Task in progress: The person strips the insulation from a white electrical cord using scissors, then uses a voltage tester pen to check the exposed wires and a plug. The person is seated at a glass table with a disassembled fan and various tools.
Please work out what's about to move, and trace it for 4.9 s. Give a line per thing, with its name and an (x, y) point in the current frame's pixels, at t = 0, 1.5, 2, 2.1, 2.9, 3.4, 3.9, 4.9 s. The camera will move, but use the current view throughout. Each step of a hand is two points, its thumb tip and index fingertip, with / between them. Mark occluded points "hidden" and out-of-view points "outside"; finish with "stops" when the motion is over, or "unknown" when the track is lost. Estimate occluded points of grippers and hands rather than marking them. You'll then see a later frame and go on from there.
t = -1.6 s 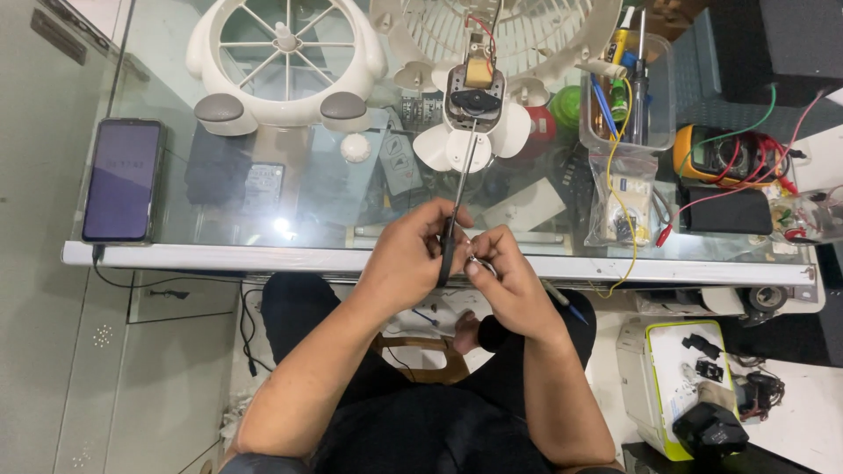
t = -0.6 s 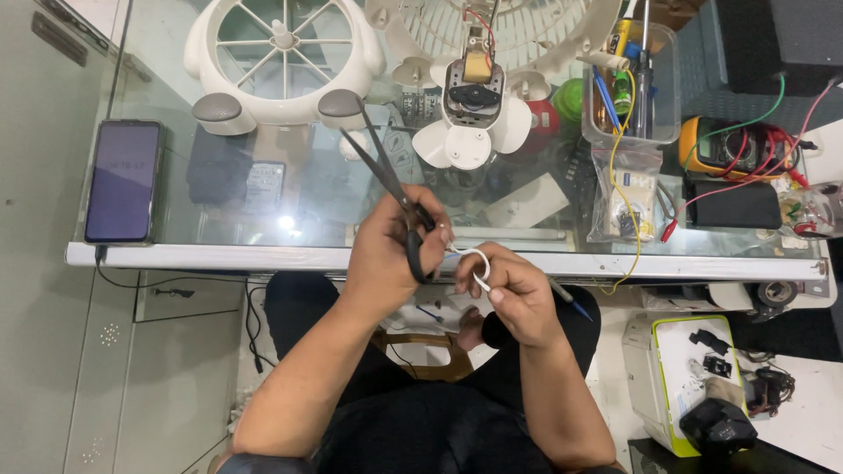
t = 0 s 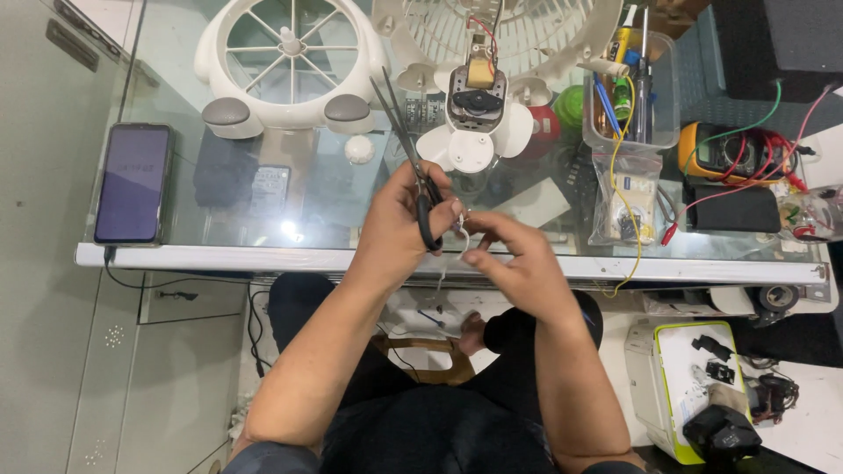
black-handled scissors: (416, 167) (430, 190) (434, 187) (436, 184) (461, 244) (465, 255) (472, 266) (463, 273)
white electrical cord with plug: (465, 238) (475, 275) (476, 233) (473, 234) (499, 235) (489, 276) (489, 283) (501, 263)
left hand: (462, 203)/(447, 187) (470, 220)/(454, 200) (480, 217)/(461, 198) (481, 215)/(462, 195) (436, 270)/(458, 219) (430, 267)/(457, 231) (447, 303)/(468, 250) (436, 306)/(456, 256)
right hand: (460, 252)/(461, 218) (493, 242)/(474, 227) (477, 229)/(480, 215) (476, 226)/(474, 218) (493, 239)/(500, 238) (483, 256)/(494, 252) (496, 261)/(494, 265) (489, 267)/(494, 277)

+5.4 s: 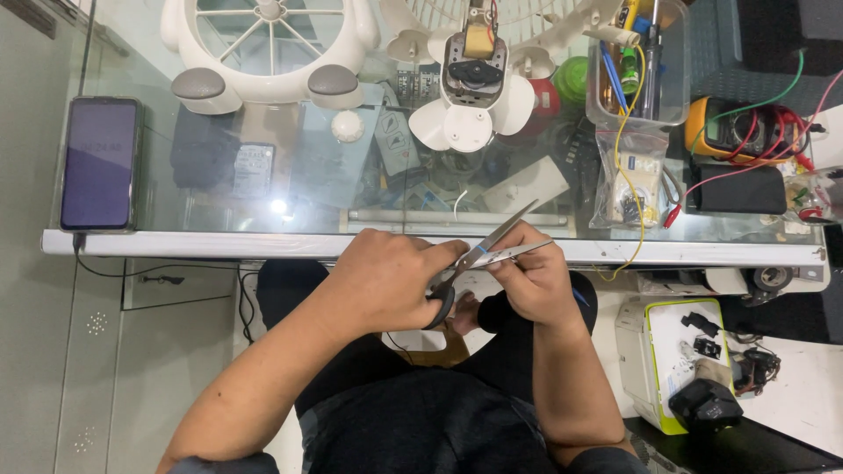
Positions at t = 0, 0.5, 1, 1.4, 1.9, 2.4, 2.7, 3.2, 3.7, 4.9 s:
black-handled scissors: (462, 262) (456, 246) (452, 254) (458, 249) (472, 246) (468, 250) (465, 253) (460, 255) (466, 252) (467, 277)
white electrical cord with plug: (501, 255) (504, 251) (503, 241) (512, 238) (502, 251) (495, 253) (492, 254) (492, 257) (485, 236) (497, 279)
left hand: (448, 304)/(459, 252) (456, 292)/(457, 244) (430, 289)/(445, 231) (432, 242)/(468, 197) (443, 232)/(481, 201) (441, 241)/(471, 213) (441, 253)/(464, 221) (424, 254)/(452, 222) (464, 306)/(459, 260) (444, 276)/(466, 248)
right hand: (489, 254)/(489, 261) (481, 262)/(490, 245) (511, 237)/(500, 235) (528, 234)/(522, 231) (513, 241)/(505, 236) (507, 243)/(498, 236) (505, 247)/(497, 242) (493, 246)/(482, 257) (484, 239)/(487, 244) (496, 273)/(489, 283)

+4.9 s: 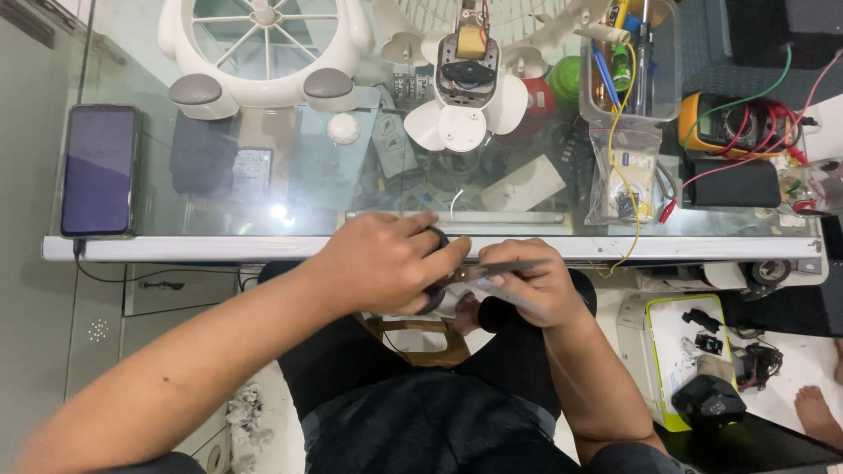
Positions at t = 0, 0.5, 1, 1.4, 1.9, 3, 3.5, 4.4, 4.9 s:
black-handled scissors: (461, 274) (474, 273) (473, 274) (465, 270) (374, 207) (369, 192) stops
white electrical cord with plug: (493, 276) (502, 263) (502, 262) (508, 258) (505, 233) (484, 184) (476, 185) (479, 183) (472, 185)
left hand: (440, 275)/(461, 246) (471, 321)/(460, 306) (478, 320)/(459, 313) (476, 313)/(465, 300) (328, 231)/(341, 189) (461, 187)/(469, 178) (465, 182)/(470, 178) (434, 183)/(434, 144) (458, 185)/(462, 175)
right hand: (491, 270)/(485, 280) (488, 262)/(490, 269) (475, 269)/(493, 278) (476, 266)/(500, 269) (502, 237)/(491, 243) (483, 186)/(471, 193) (476, 183)/(462, 193) stops

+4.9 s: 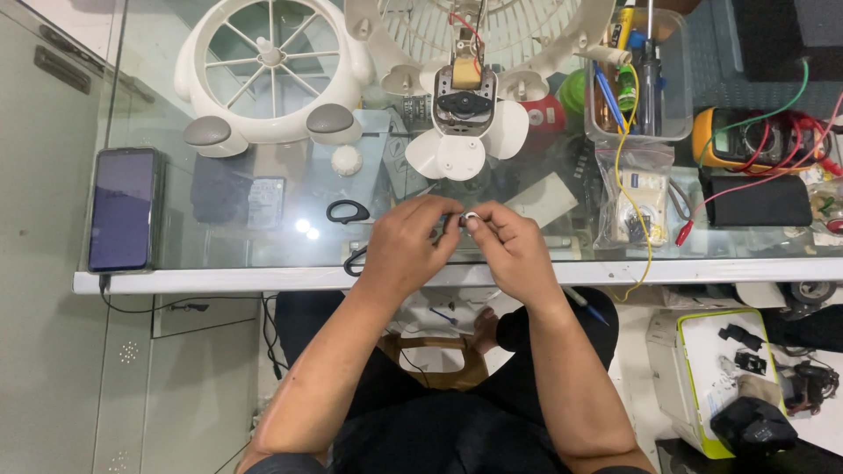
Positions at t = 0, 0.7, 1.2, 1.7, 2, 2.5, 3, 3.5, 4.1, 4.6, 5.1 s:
black-handled scissors: (365, 230) (365, 230) (394, 230) (368, 226) stops
white electrical cord with plug: (470, 216) (466, 219) (491, 220) (477, 221) (486, 219) (489, 219) (496, 223) (496, 231) (508, 226) (583, 262) (606, 303)
white tester pen with yellow wire: (606, 54) (606, 54) (606, 54) (606, 54) (606, 54) (606, 54) (606, 54) (606, 54) (606, 54) (596, 39) (655, 92)
left hand: (456, 215)/(460, 206) (453, 212)/(452, 209) (377, 198)/(385, 192) (453, 222)/(465, 196) (450, 216)/(457, 210) (468, 220)/(472, 212) (494, 260)/(498, 243) (483, 250)/(490, 252) (505, 260)/(503, 252) (580, 79)/(612, 14) (624, 156)/(668, 126)
right hand: (472, 216)/(459, 225) (468, 219)/(457, 231) (494, 223)/(479, 232) (482, 225)/(472, 226) (488, 215)/(474, 220) (493, 220)/(479, 226) (497, 223)/(474, 218) (500, 228)/(477, 219) (505, 224)/(480, 243) (615, 230)/(589, 252) (635, 285)/(593, 289)

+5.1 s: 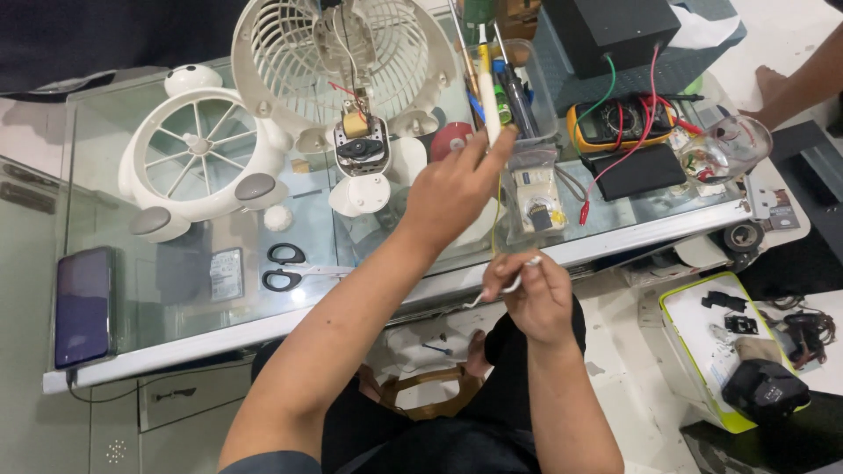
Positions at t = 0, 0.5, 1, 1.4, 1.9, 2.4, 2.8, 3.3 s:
white electrical cord with plug: (511, 284) (454, 229) (433, 231) (437, 237) (442, 226) (437, 241) (444, 248) (442, 250)
white tester pen with yellow wire: (490, 103) (351, 255) (398, 242) (398, 237) (397, 238) (392, 243) (399, 249) (399, 254)
left hand: (491, 157)/(510, 126) (386, 316)/(385, 288) (392, 265)/(401, 250) (386, 257)/(401, 250) (390, 258)/(398, 247) (393, 262)/(390, 246) (395, 270)/(397, 252) (394, 273)/(400, 255)
right hand: (529, 262)/(499, 275) (462, 183)/(441, 191) (427, 188)/(408, 183) (428, 198)/(407, 194) (452, 183)/(414, 197) (420, 199)/(410, 203) (430, 211)/(421, 207) (438, 212)/(434, 213)

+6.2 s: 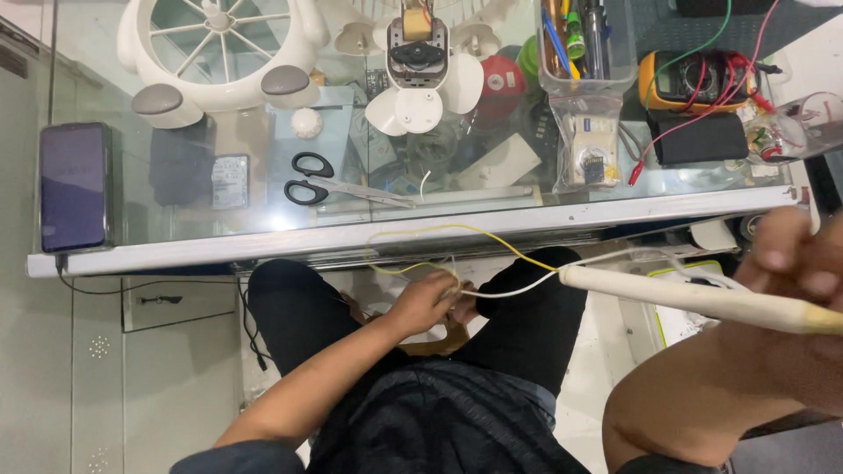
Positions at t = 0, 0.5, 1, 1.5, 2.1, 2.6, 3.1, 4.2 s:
white electrical cord with plug: (514, 292) (476, 330) (463, 346) (487, 334) (507, 350) (480, 368) (393, 403) (468, 203)
white tester pen with yellow wire: (698, 299) (495, 364) (492, 352) (489, 391) hidden hidden hidden (449, 245)
left hand: (458, 294)/(455, 295) (458, 370)/(466, 363) (405, 341)/(414, 334) (457, 315)/(481, 326) (476, 238)/(491, 237) (409, 274)/(417, 270) (268, 326)/(268, 297) (432, 231)/(445, 242)
right hand: (833, 328)/(828, 327) (512, 337)/(504, 333) (523, 329)/(517, 326) (501, 390)/(499, 387) outside unknown

